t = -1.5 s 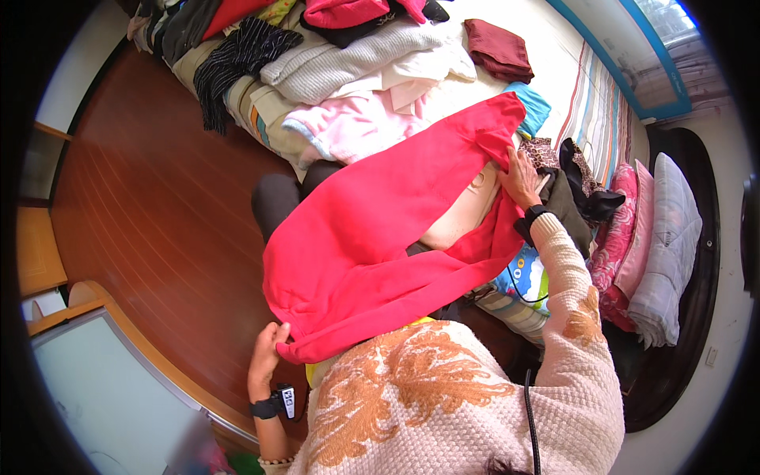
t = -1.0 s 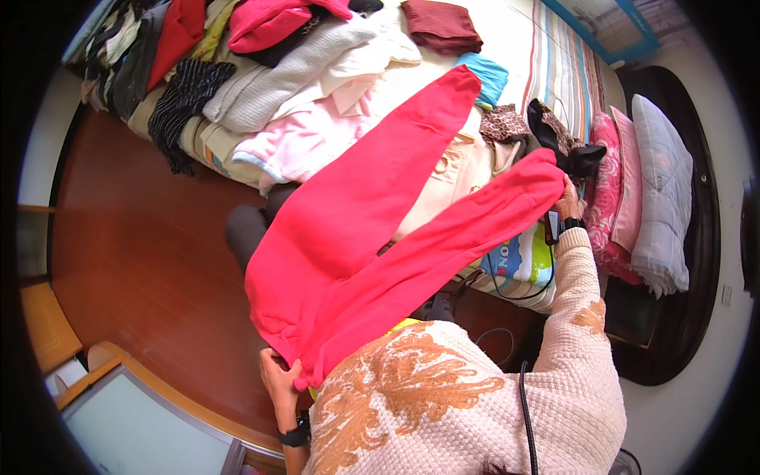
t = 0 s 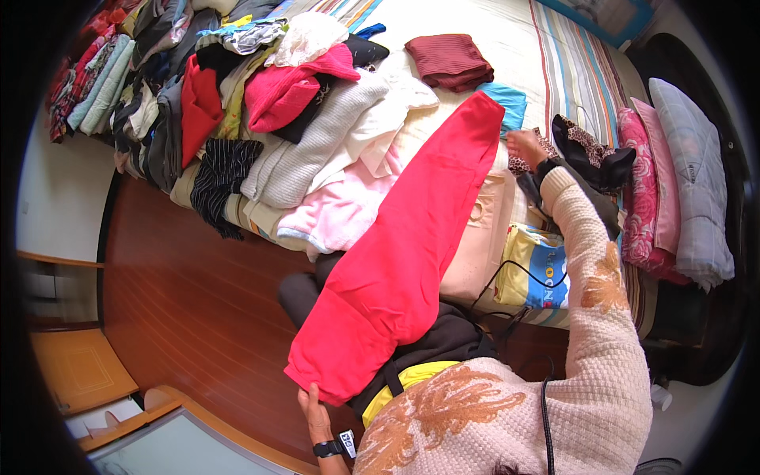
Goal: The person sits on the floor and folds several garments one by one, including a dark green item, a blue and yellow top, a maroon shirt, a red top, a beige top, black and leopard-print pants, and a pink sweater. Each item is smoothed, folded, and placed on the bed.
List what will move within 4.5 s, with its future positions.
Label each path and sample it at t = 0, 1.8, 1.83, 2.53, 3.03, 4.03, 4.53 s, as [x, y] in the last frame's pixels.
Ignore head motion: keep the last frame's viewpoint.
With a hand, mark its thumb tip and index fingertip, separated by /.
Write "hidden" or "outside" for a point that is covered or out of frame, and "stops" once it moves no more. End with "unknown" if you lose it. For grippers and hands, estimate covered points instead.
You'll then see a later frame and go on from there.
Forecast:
red pants: [401, 249] [348, 298] [351, 299] [329, 311] [382, 250] [342, 311] [403, 257]
left hand: [313, 384]/[310, 370] [285, 419]/[278, 412] [291, 419]/[285, 413] [250, 367]/[254, 330] [294, 319]/[318, 313] [291, 371]/[292, 351] [391, 268]/[389, 236]
right hand: [504, 131]/[503, 135] [473, 110]/[465, 105] [462, 124]/[458, 118] [366, 321]/[342, 305] [359, 346]/[338, 332] [357, 315]/[343, 280] [389, 272]/[363, 273]

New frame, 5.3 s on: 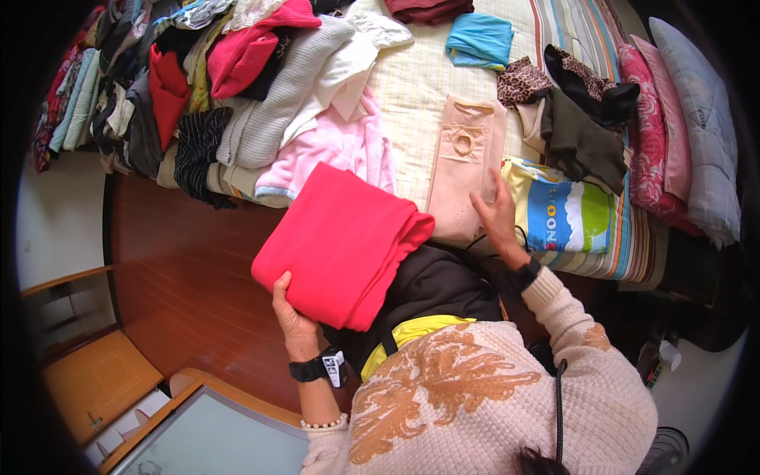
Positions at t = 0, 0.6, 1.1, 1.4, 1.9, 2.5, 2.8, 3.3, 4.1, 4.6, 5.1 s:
red pants: [341, 247] [347, 254] [304, 277] [300, 280] [285, 263] [359, 61] [399, 115] stops
beige top with keyhole: [464, 169] [463, 168] [327, 255] [332, 268] [337, 261] [438, 78] [446, 115] [441, 110] stops
black and leopard-print pants: [579, 85] [579, 85] [579, 85] [579, 85] [579, 85] [579, 85] [579, 85] [579, 85] [579, 86] [584, 91] [566, 45]
left hand: [286, 274]/[294, 259] [306, 296]/[309, 282] [300, 306]/[318, 280] [312, 350]/[321, 316] [308, 321]/[309, 294] [381, 171]/[383, 159] [421, 190]/[423, 192] [428, 207]/[432, 211] [368, 242]/[372, 240] [359, 268]/[365, 266] [329, 280]/[333, 278]
right hand: [473, 195]/[493, 172] [468, 156]/[465, 155] [353, 240]/[350, 234] [349, 266]/[348, 260] [383, 238]/[371, 254] [462, 70]/[441, 71] [519, 136]/[528, 112] [543, 127]/[555, 104] [588, 106]/[597, 114] [579, 111]/[578, 114] [604, 29]/[610, 44]

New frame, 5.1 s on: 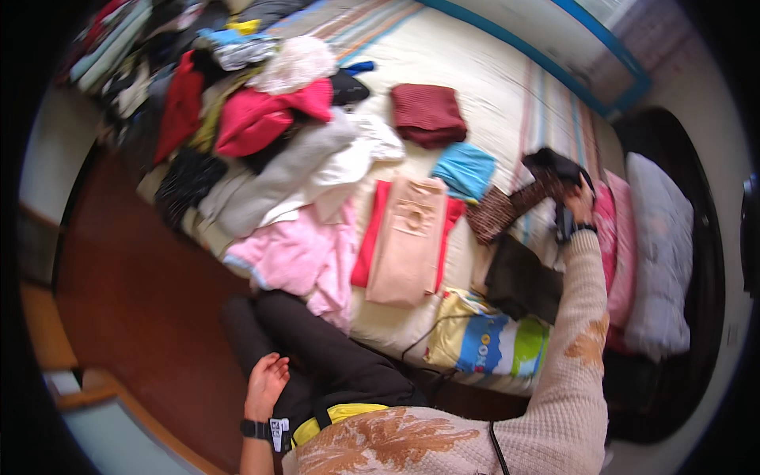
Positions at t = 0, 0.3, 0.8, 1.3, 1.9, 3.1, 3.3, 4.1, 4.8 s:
black and leopard-print pants: [540, 184] [544, 155] [464, 199] [482, 190] [409, 281] [233, 390] [225, 393] [280, 354] [297, 349]
thin wire hanger: hidden hidden [453, 236] [526, 182] [452, 277] [535, 182] stops
left hand: [270, 356]/[274, 356] [266, 357]/[269, 355] [261, 362]/[264, 358] [260, 361]/[262, 358] [359, 308]/[355, 286] [197, 422]/[189, 399] [208, 418]/[195, 400] [286, 418]/[287, 403] [240, 387]/[239, 376]
right hand: [580, 171]/[581, 187] [592, 134]/[592, 143] [452, 259]/[456, 254] [553, 188]/[549, 187] [506, 298]/[502, 291] [287, 376]/[268, 340] [245, 404]/[229, 379] [359, 289]/[350, 274] [362, 336]/[363, 313]

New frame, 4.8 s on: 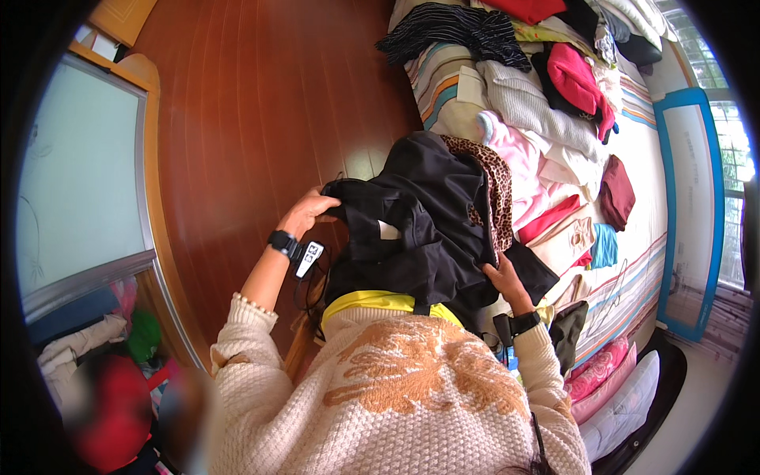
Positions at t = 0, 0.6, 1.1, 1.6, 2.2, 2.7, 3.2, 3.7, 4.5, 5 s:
black and leopard-print pants: [433, 223] outside outside outside outside outside outside outside [443, 31] [532, 4]
right hand: [479, 265]/[485, 250] outside outside unknown

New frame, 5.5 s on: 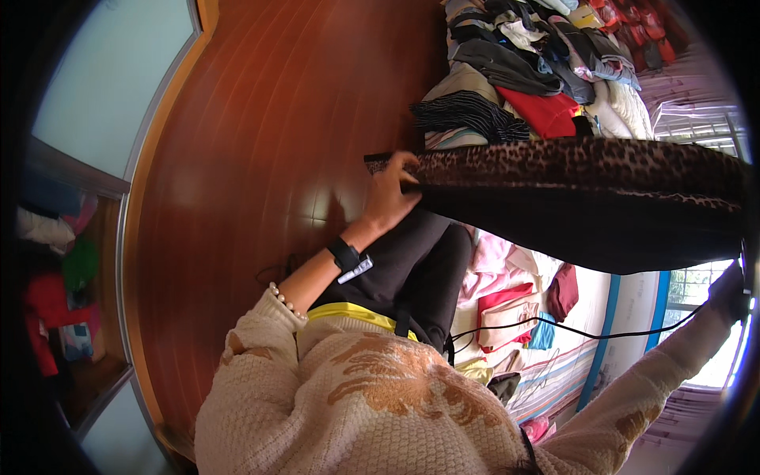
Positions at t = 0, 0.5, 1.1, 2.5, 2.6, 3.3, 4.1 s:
black and leopard-print pants: [582, 196] [611, 254] [561, 273] [561, 262] [560, 258] [458, 288] [448, 274]
left hand: [415, 193]/[419, 162] [387, 232]/[386, 217] [414, 142]/[423, 135] [421, 163]/[434, 156] [419, 159]/[432, 152] [326, 265]/[328, 258] [324, 213]/[345, 211]

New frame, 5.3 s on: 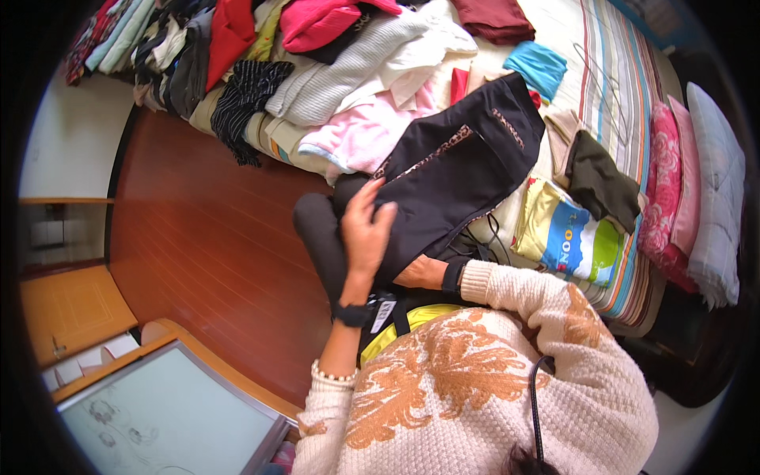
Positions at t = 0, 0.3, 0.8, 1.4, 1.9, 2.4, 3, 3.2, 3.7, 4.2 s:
black and leopard-print pants: [451, 172] [437, 182] [435, 177] [433, 183] [475, 148] [472, 153] [487, 132] [509, 116] [505, 132] [511, 134]
left hand: [390, 205]/[374, 180] [340, 245]/[346, 237] [359, 258]/[361, 251] [373, 262]/[367, 246] [443, 188]/[449, 179] [411, 183]/[423, 185] [469, 153]/[467, 148] [531, 133]/[521, 122] [500, 136]/[491, 143] [513, 137]/[512, 133]
right hand: [391, 274]/[375, 264] [379, 294]/[371, 285] [455, 171]/[464, 144] [430, 198]/[417, 168] [451, 197]/[435, 186] [454, 197]/[436, 201] [485, 165]/[472, 152] [504, 157]/[493, 146] [520, 158]/[507, 144] [562, 178]/[561, 169]

